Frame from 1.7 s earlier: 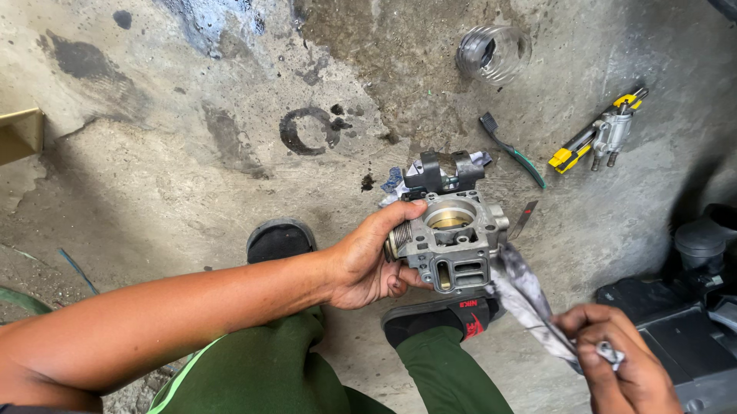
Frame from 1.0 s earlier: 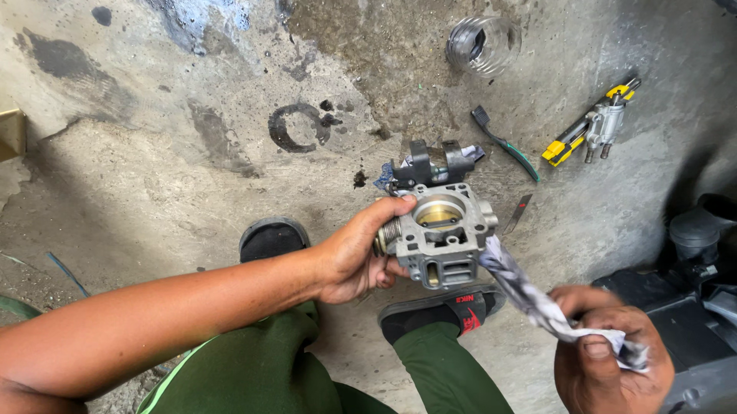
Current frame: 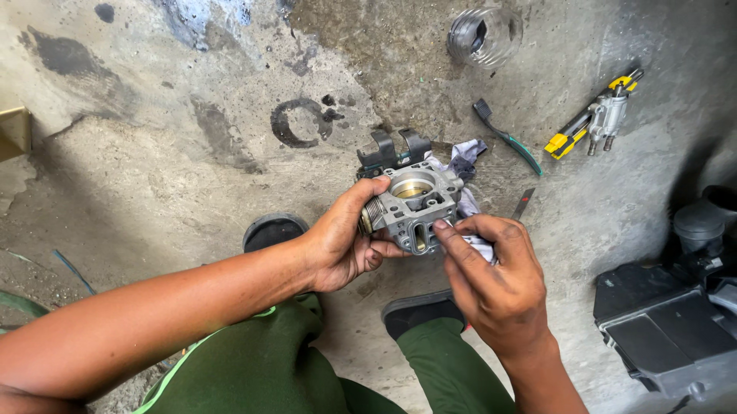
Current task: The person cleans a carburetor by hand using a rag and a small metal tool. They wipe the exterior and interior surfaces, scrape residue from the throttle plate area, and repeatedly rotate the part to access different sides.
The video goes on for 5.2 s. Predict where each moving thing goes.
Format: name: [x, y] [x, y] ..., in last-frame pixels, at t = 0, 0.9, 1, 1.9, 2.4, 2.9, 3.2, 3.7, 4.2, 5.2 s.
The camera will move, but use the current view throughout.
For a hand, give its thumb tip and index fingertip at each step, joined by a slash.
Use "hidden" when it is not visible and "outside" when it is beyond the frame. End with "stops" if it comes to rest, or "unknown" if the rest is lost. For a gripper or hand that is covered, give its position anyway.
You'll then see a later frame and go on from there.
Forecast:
metal carburetor with black bracket: [411, 198] [405, 209] [394, 204] [371, 211] [359, 203] [347, 191] [353, 197] [296, 177] [313, 198] [362, 220]
long stained white rag: [468, 201] [454, 184] [462, 195] [466, 188] [466, 188] [466, 188] [466, 188] [466, 188] [500, 190] [513, 181]
smaller stained white rag: [389, 173] [389, 173] [389, 173] [389, 173] hidden hidden hidden [388, 153] [351, 107] [351, 107]
thin metal blade with red mark: [522, 204] [522, 204] [522, 204] [515, 208] [439, 199] [425, 219] [429, 213] [471, 183] [517, 191] [462, 200]
left hand: [381, 177]/[411, 211] [387, 210]/[382, 201] [376, 203]/[383, 181] [356, 199]/[367, 190] [346, 164]/[378, 192] [340, 143]/[378, 173] [346, 150]/[377, 181] [281, 148]/[322, 141] [290, 181]/[298, 173] [343, 192]/[369, 189]
right hand: [450, 251]/[444, 225] [415, 286]/[421, 268] [447, 260]/[465, 245] [509, 198]/[524, 198] [447, 212]/[451, 197] [407, 238]/[423, 216] [427, 223]/[423, 208] [470, 186]/[473, 183] [517, 198]/[519, 196] [464, 217]/[462, 204]

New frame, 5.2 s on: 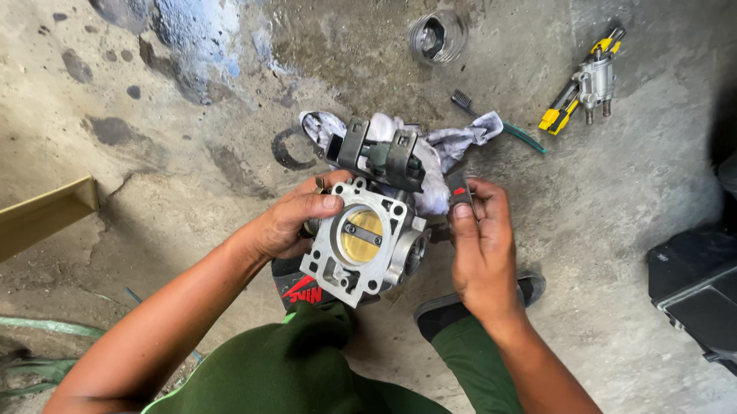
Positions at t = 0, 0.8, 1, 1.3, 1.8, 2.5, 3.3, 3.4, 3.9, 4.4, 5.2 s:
metal carburetor with black bracket: [364, 224] [347, 181] [353, 216] [365, 209] [351, 221] [342, 228] [343, 204] [345, 207] [390, 189] [396, 178] [409, 192]
long stained white rag: [435, 159] [438, 151] [421, 132] [412, 124] [423, 139] [426, 140] [429, 139] [429, 138] [437, 192] [399, 184] [388, 175]
thin metal blade with red mark: [459, 191] [521, 178] [496, 185] [460, 192] [415, 231] hidden hidden hidden hidden hidden [447, 224]
left hand: [337, 201]/[369, 195] [322, 168]/[343, 152] [332, 201]/[367, 184] [338, 188]/[373, 184] [320, 199]/[361, 193] [310, 199]/[347, 198] [307, 174]/[350, 188] [311, 179]/[352, 176] [363, 191]/[372, 172] [378, 173]/[379, 168] [393, 176]/[394, 185]
right hand: [464, 208]/[462, 195] [519, 183]/[497, 172] [490, 195]/[481, 192] [453, 206]/[442, 204] [421, 243]/[405, 239] [435, 228]/[424, 224] [410, 270]/[417, 208] [405, 251]/[413, 213] [529, 201]/[543, 192] [485, 258]/[468, 233] [437, 236]/[442, 214]

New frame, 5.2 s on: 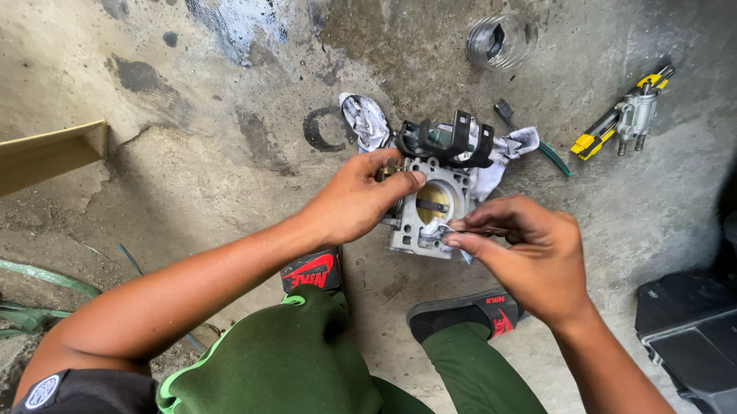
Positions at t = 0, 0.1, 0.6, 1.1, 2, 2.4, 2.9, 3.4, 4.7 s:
metal carburetor with black bracket: [435, 193] [439, 192] [437, 192] [440, 204] [438, 204] [446, 202] [450, 199] [453, 203] [388, 182]
long stained white rag: [488, 175] [489, 178] [489, 173] [486, 186] [479, 194] [472, 243] [519, 263] [525, 275] [480, 142]
thin metal blade with red mark: [470, 231] [474, 228] [463, 235] [465, 246] [455, 245] [520, 243] [557, 237] [571, 253] [483, 176]
left hand: [424, 174]/[420, 183] [424, 176]/[418, 186] [423, 172]/[420, 185] [425, 179]/[412, 201] [425, 181]/[412, 194] [429, 178]/[419, 193] [428, 180]/[417, 188] [424, 179]/[410, 197] [371, 140]/[413, 155]
right hand: [457, 241]/[467, 220] [463, 236]/[472, 216] [449, 247]/[458, 237] [460, 262]/[468, 253] [447, 263]/[454, 252] [510, 244]/[515, 242] [563, 237]/[549, 238] [576, 254]/[564, 250] [488, 187]/[500, 188]

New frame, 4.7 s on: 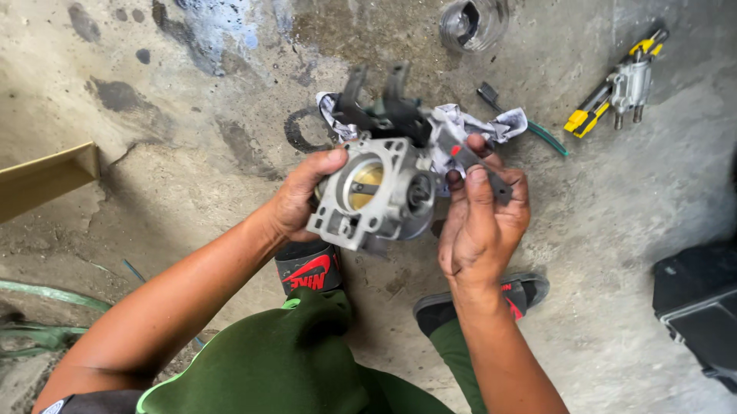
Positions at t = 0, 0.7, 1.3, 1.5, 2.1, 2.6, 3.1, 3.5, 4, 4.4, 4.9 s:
metal carburetor with black bracket: [374, 178] [337, 158] [337, 140] [350, 126] [360, 192] stops
long stained white rag: [466, 129] [433, 140] [455, 147] [459, 146] [476, 157] [451, 179] [455, 184] [455, 179] [454, 164] [461, 175] [460, 184]
thin metal blade with red mark: [472, 163] [433, 171] [489, 142] [480, 158] [542, 191] [452, 206] [517, 192] [508, 198] [463, 203] [532, 195] [504, 199]
left hand: [350, 137]/[399, 149] [299, 107]/[357, 119] [295, 96]/[355, 111] [307, 83]/[368, 105] [344, 165]/[364, 173] [339, 150]/[385, 171] [337, 157]/[381, 171] [336, 157]/[380, 165] [333, 153]/[372, 155] stops
right hand: [478, 174]/[492, 175] [446, 166]/[449, 160] [492, 147]/[505, 144] [475, 161]/[483, 156] [545, 193]/[551, 185] [465, 247]/[470, 235] [525, 189]/[515, 184] [518, 200]/[508, 192] [467, 204]/[480, 191] [514, 195]/[534, 187] [495, 200]/[493, 188]

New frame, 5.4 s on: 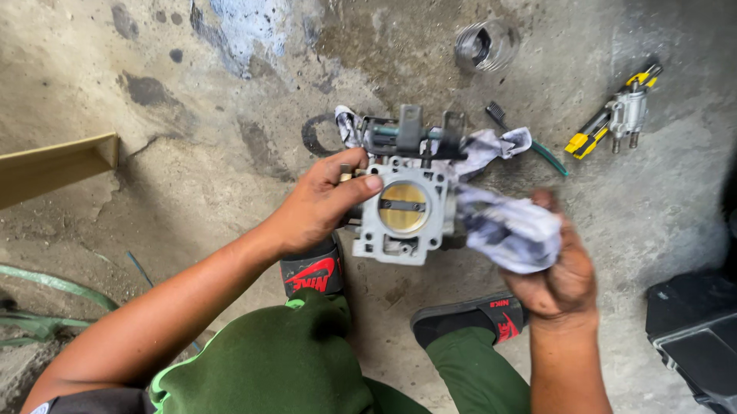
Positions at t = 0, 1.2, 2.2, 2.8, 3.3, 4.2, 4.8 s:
metal carburetor with black bracket: [405, 195] [421, 212] [426, 220] [425, 215] [425, 214] [424, 229] [422, 223]
long stained white rag: [507, 224] [440, 228] [442, 259] [468, 146] [469, 146] [458, 156] [530, 224]
thin metal blade with red mark: hidden [430, 247] [453, 262] [424, 267] [439, 266] [439, 270] [603, 230]
left hand: [378, 181]/[372, 191] [409, 197]/[387, 211] [414, 201]/[395, 218] [415, 198]/[396, 187] [416, 198]/[397, 201] [419, 222]/[397, 217] [400, 210]/[387, 200]
right hand: [566, 219]/[539, 206] [435, 267]/[438, 251] [449, 279]/[448, 250] [434, 280]/[425, 261] [425, 272]/[430, 264] [437, 284]/[439, 273] [605, 246]/[595, 248]

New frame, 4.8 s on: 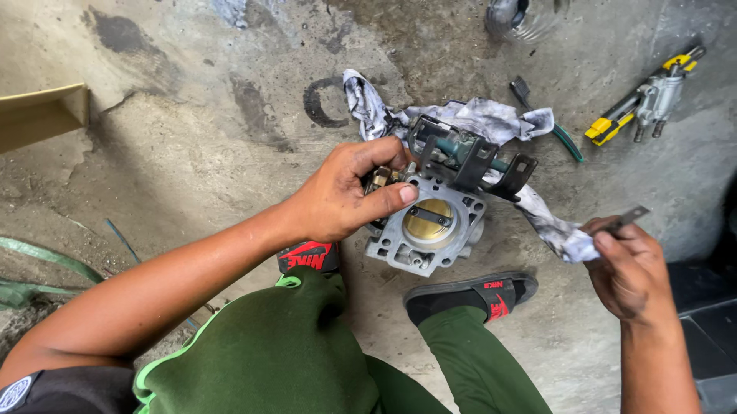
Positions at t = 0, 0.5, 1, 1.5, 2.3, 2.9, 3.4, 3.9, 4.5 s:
metal carburetor with black bracket: [433, 207] [413, 209] [369, 181] [320, 123] [547, 193] [544, 212] [545, 199] [530, 191] [539, 207]
long stained white rag: [532, 207] [510, 183] [513, 232] [508, 195] [575, 212] [591, 204] [543, 225] [561, 224] [546, 235]
thin metal blade with red mark: [616, 223] [573, 150] [573, 150] [573, 150] [573, 150] [573, 150] [573, 150] hidden hidden
left hand: [411, 193]/[395, 179] [388, 187]/[370, 187] [338, 162]/[334, 163] [289, 106]/[303, 96] [547, 204]/[513, 194] [536, 258]/[499, 212] [531, 214]/[498, 192] [513, 188]/[486, 179] [517, 203]/[491, 195]
right hand: [605, 235]/[594, 236] [572, 200]/[564, 190] [608, 375]/[606, 365] [481, 229]/[496, 199] [515, 254]/[524, 231] [544, 253]/[548, 230] [506, 280]/[506, 258] [549, 252]/[561, 234] [505, 284]/[525, 263]

